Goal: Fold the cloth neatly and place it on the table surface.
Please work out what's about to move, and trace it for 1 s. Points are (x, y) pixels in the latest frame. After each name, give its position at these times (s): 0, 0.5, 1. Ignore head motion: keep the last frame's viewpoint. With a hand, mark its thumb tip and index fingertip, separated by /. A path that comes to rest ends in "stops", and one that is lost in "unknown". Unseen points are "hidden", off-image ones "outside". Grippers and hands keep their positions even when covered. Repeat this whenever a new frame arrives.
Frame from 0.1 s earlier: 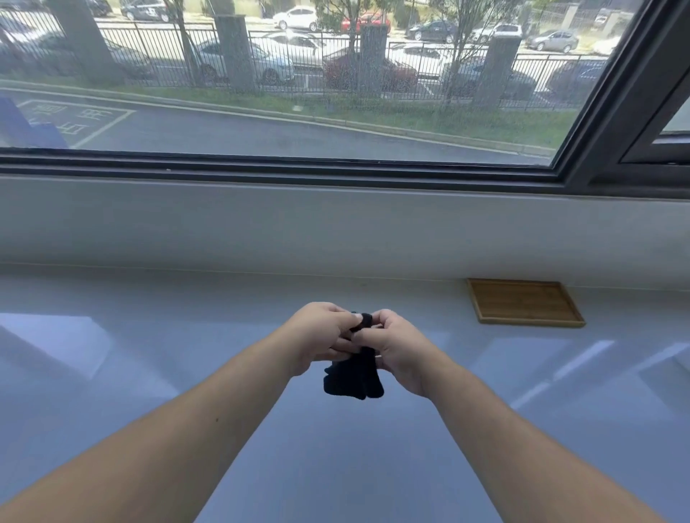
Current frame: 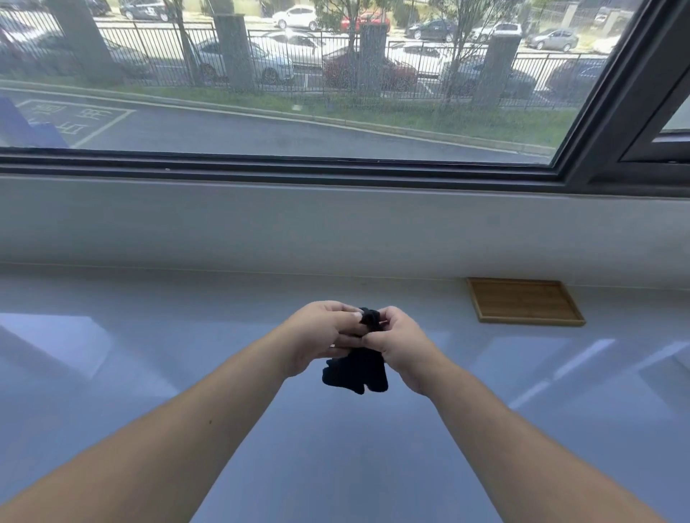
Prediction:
black cloth: (357, 361) (361, 343) (350, 364)
left hand: (358, 316)/(363, 320) (346, 342)/(354, 338) (338, 363)/(334, 358)
right hand: (358, 342)/(364, 328) (381, 320)/(373, 313) (368, 360)/(372, 336)

